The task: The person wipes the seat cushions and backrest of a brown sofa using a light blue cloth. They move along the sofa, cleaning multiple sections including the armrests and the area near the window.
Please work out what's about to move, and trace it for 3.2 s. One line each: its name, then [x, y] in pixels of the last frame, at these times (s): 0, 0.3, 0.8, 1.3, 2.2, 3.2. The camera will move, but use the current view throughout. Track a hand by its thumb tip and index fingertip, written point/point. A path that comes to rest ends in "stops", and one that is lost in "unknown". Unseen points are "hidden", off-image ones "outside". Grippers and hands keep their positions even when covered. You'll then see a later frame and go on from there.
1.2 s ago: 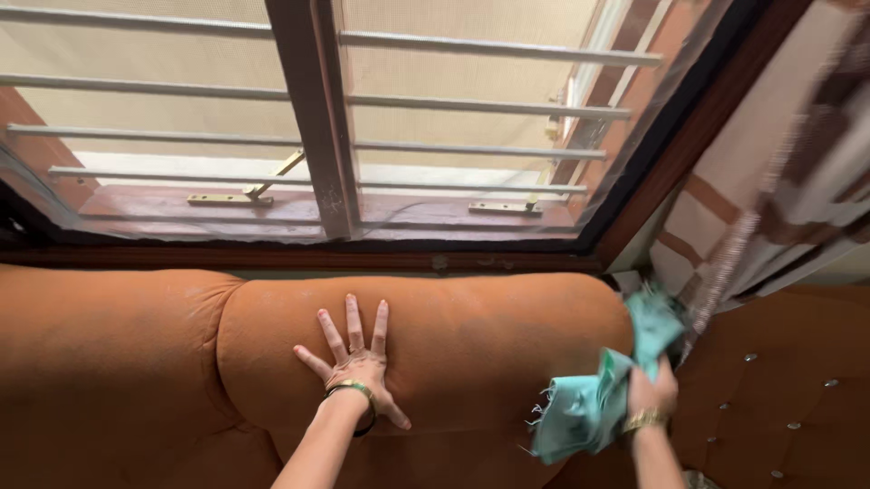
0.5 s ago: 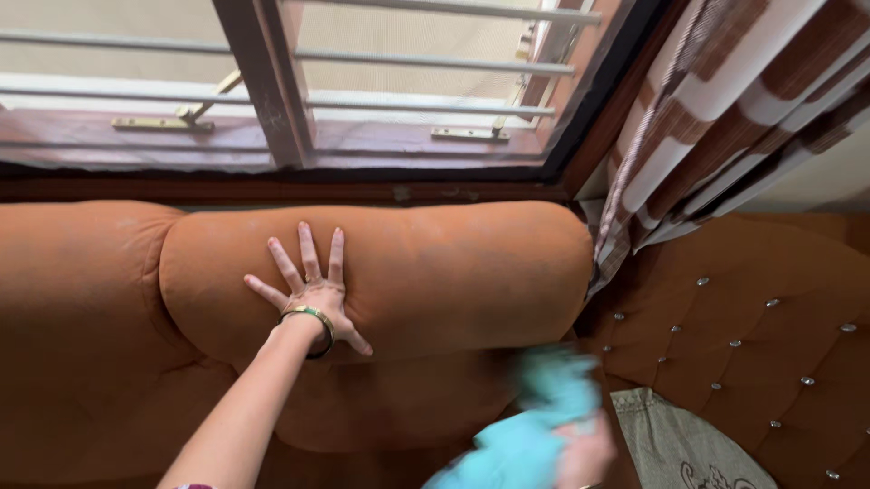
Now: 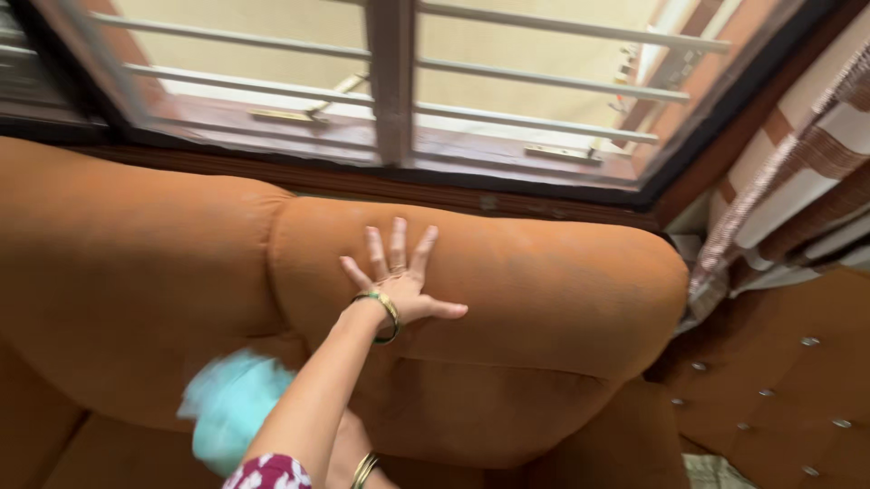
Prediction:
light blue cloth: [238, 407] [507, 305] [422, 263] [418, 368] outside outside
left hand: [461, 319]/[427, 228] [259, 275]/[234, 218] [264, 330]/[190, 229] [262, 329]/[194, 231] [270, 426]/[247, 415] outside
right hand: [297, 442]/[306, 399] [544, 322]/[557, 270] [397, 250]/[396, 195] [391, 405]/[384, 398] outside outside

